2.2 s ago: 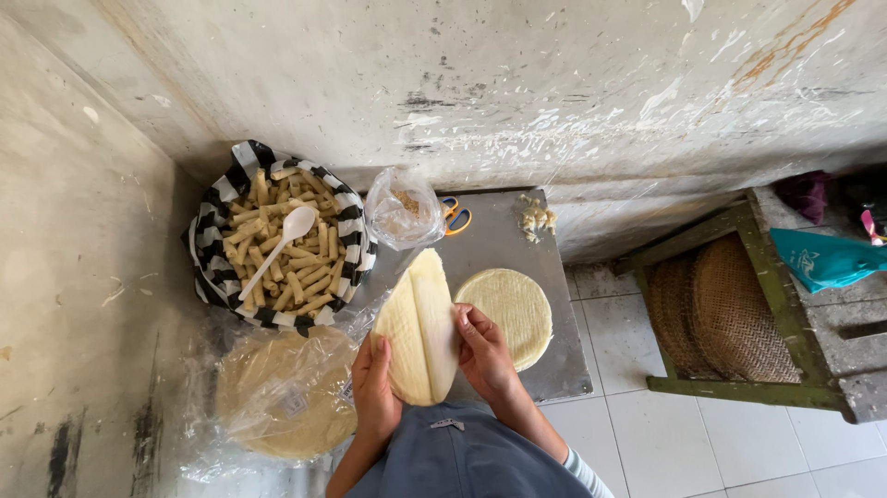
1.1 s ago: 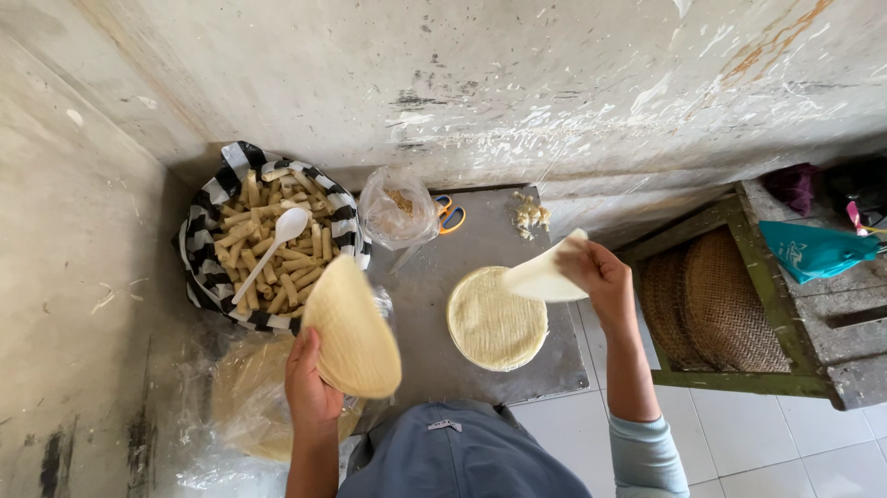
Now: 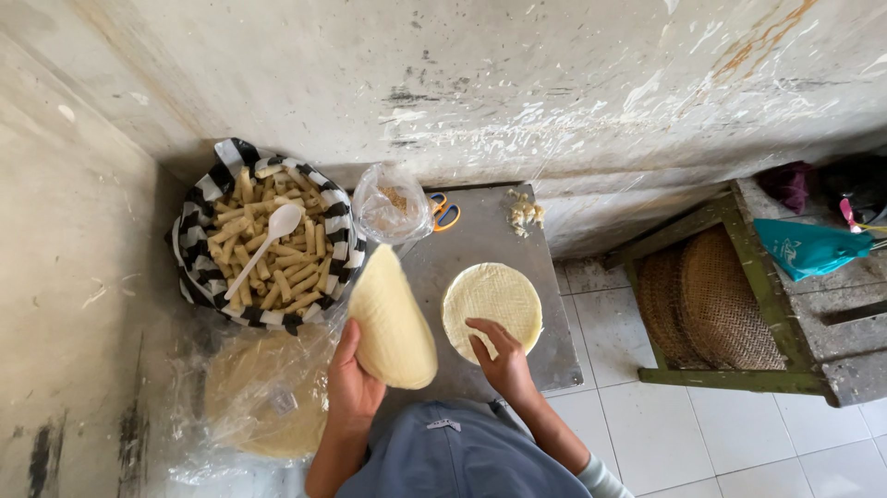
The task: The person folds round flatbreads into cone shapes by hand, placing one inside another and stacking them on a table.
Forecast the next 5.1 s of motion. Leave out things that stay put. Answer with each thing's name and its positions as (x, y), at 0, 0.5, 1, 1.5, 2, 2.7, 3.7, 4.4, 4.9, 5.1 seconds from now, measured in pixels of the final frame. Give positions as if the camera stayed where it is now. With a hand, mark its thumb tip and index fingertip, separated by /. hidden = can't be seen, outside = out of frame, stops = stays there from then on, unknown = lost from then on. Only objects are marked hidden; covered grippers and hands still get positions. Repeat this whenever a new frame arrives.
bunch of thin round flatbreads: (389, 321) (420, 299) (406, 294) (412, 301) (421, 301) (409, 302) (379, 348) (354, 345) (392, 311) (408, 297)
thin round flatbread: hidden hidden hidden (420, 295) (424, 301) (423, 322) (505, 305) (488, 305) stops
left hand: (347, 324)/(371, 305) (386, 317)/(409, 285) (388, 317)/(392, 281) (405, 326)/(423, 313) (434, 334)/(435, 315) (386, 329)/(407, 310) (308, 319)/(326, 312) (311, 327)/(331, 316) (357, 317)/(377, 309) (377, 316)/(399, 307)
right hand: (469, 343)/(468, 325) (422, 346)/(429, 334) (425, 340)/(428, 329) (444, 325)/(436, 321) (435, 331)/(427, 331) (463, 308)/(450, 310) (548, 278)/(542, 279) (476, 343)/(466, 326) (444, 344)/(447, 320) (405, 354)/(417, 325)

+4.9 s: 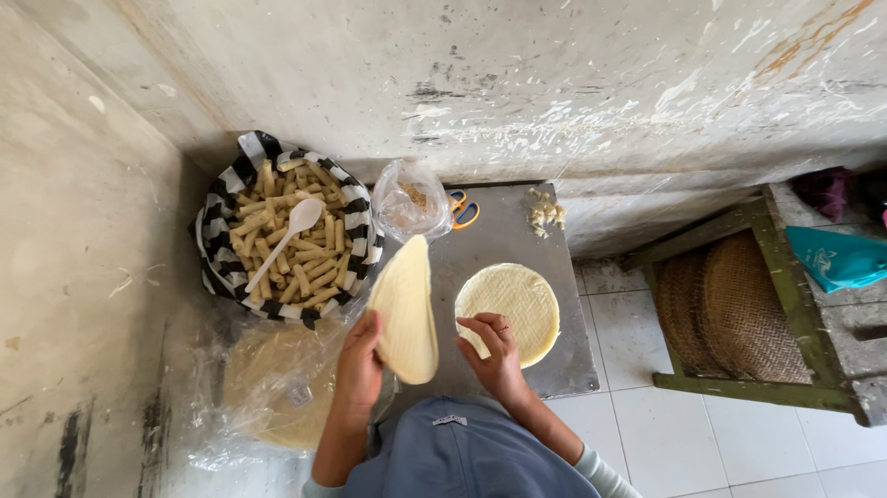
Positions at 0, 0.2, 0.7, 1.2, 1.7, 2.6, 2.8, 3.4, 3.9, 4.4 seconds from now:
bunch of thin round flatbreads: (405, 310) (421, 297) (405, 315) (382, 339) (388, 339) (381, 320) (395, 313) (447, 292) (459, 292) (462, 307)
thin round flatbread: hidden hidden (437, 307) (473, 313) (522, 293) (500, 314) (501, 313) (513, 310) stops
left hand: (370, 315)/(390, 308) (390, 316)/(411, 307) (382, 324)/(395, 331) (319, 323)/(338, 311) (312, 325)/(332, 313) (338, 315)/(354, 304) (357, 311)/(373, 306) (417, 314)/(439, 294) (429, 326)/(451, 296) (468, 333)/(452, 300)
right hand: (455, 345)/(460, 322) (417, 355)/(430, 326) (464, 310)/(459, 308) (527, 307)/(518, 300) (594, 270)/(586, 260) (509, 358)/(484, 341) (493, 357)/(483, 340) (450, 330)/(455, 320) (471, 333)/(473, 322) (485, 331)/(476, 324)

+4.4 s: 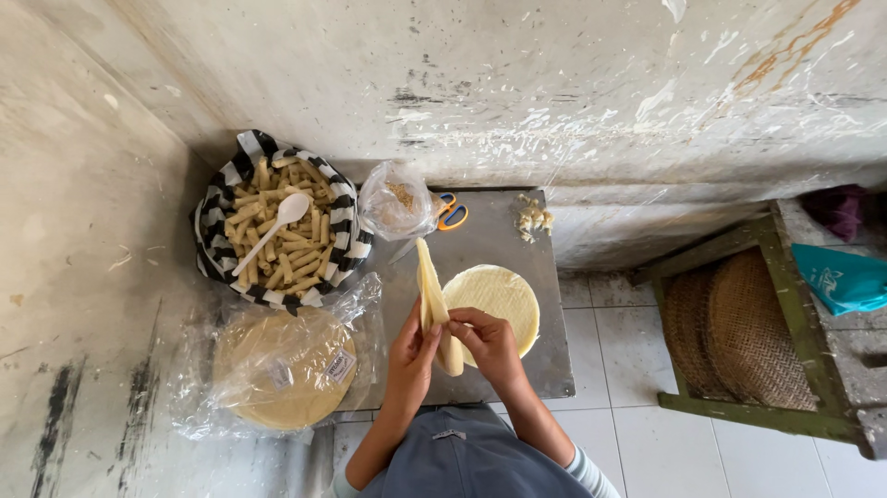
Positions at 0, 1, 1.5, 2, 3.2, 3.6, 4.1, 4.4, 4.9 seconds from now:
bunch of thin round flatbreads: (432, 302) (430, 285) (437, 278) (419, 284) (312, 311) (337, 311) (364, 304) (400, 295) (403, 294)
thin round flatbread: hidden hidden hidden (413, 265) (560, 233) (471, 282) (461, 285) (436, 255) (436, 255)
left hand: (433, 326)/(424, 295) (419, 306)/(417, 268) (429, 306)/(420, 268) (413, 305)/(407, 271) (280, 306)/(285, 281) (293, 304)/(298, 280) (328, 305)/(331, 283) (374, 305)/(385, 281) (397, 315)/(397, 299)
right hand: (453, 327)/(445, 319) (438, 311)/(431, 313) (440, 305)/(438, 305) (458, 295)/(442, 294) (574, 260)/(571, 258) (466, 330)/(464, 319) (454, 346)/(456, 329) (431, 316)/(433, 289) (463, 294)/(441, 287)

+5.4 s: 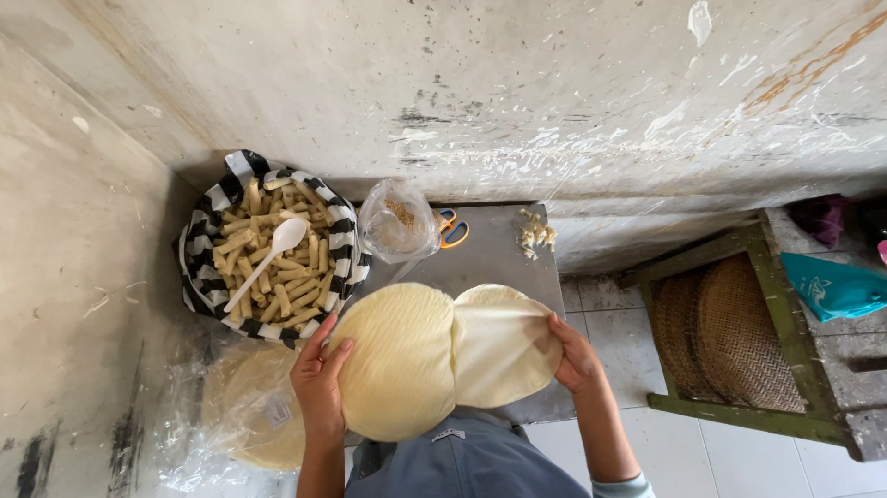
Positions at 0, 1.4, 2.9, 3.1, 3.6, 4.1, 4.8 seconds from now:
bunch of thin round flatbreads: (394, 361) (421, 351) (439, 361) (450, 367) (411, 364) (386, 392) (394, 444)
thin round flatbread: (504, 350) (540, 331) (467, 315) (482, 335) (465, 297) (452, 298) (472, 366)
left hand: (349, 343)/(333, 317) (368, 330)/(375, 315) (401, 355)/(411, 335) (393, 337)/(401, 325) (417, 336)/(431, 322) (434, 353)/(447, 343) (458, 368)/(468, 359)
right hand: (554, 314)/(535, 314) (570, 282)/(551, 263) (518, 300)/(507, 286) (494, 324)/(491, 293) (452, 360)/(512, 297) (448, 344)/(488, 289) (484, 335)/(483, 335)

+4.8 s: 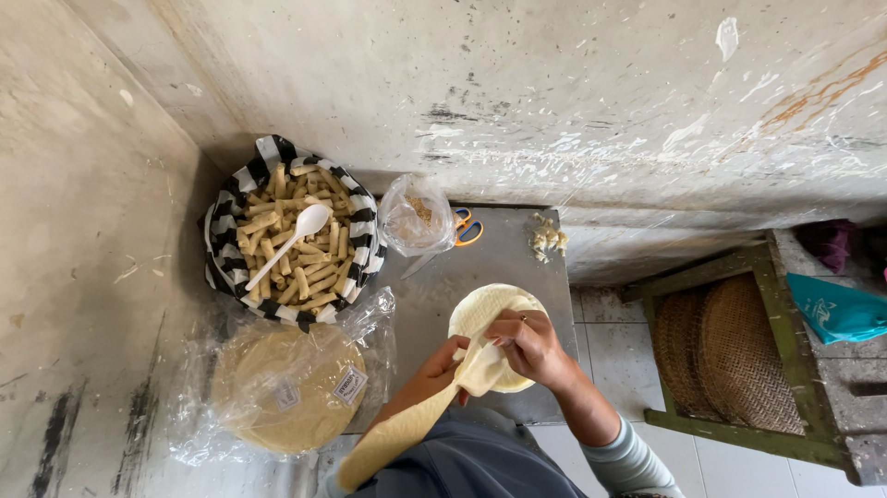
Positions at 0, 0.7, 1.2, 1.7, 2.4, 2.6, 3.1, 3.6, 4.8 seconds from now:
bunch of thin round flatbreads: (399, 432) (420, 409) (425, 368) (426, 342) (421, 309) (418, 289) (416, 298) (401, 327) (353, 362)
thin round flatbread: (484, 360) (524, 368) (527, 323) (531, 317) (454, 342) (458, 332) (458, 332) (472, 301) (524, 300)
left hand: (467, 362)/(478, 355) (469, 370)/(488, 359) (420, 340)/(456, 332) (336, 328)/(396, 304) (367, 305)/(407, 303) (344, 317)/(404, 289) (435, 336)/(439, 327) (377, 365)/(378, 356) (334, 352)/(343, 344)
right hand: (497, 331)/(497, 330) (536, 322)/(533, 320) (548, 293)/(546, 290) (543, 276)/(541, 270) (473, 324)/(486, 297) (484, 300)/(495, 285) (472, 327)/(468, 297) (510, 303)/(493, 298) (522, 332)/(509, 317)

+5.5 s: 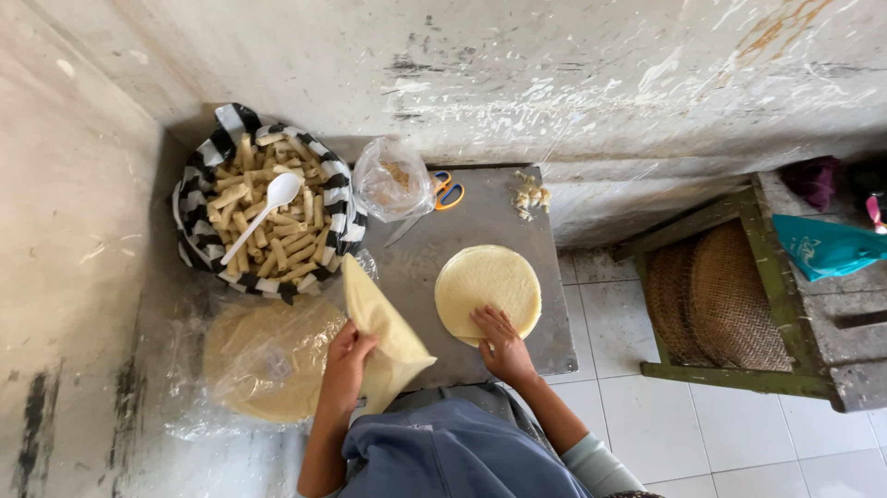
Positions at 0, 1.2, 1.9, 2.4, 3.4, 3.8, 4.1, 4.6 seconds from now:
bunch of thin round flatbreads: (381, 336) (402, 326) (396, 341) (399, 340) (379, 325) (321, 350) (228, 364) (398, 377)
thin round flatbread: (488, 295) (465, 326) stops
thin round flatbread: hidden hidden hidden hidden (438, 306) (457, 311) (453, 298) (441, 288)
left hand: (377, 336)/(379, 318) (339, 317)/(366, 306) (404, 344)/(402, 344) (418, 350)/(412, 346) (350, 353)/(328, 350) (246, 367)/(230, 362) (189, 384)/(168, 383) (396, 336)/(394, 323)
right hand: (484, 337)/(473, 314) (425, 365)/(407, 354) (419, 342)/(411, 334) (428, 346)/(423, 334) (465, 299)/(454, 295) (508, 280)/(499, 276) (534, 274)/(527, 267) (492, 266)/(481, 260)

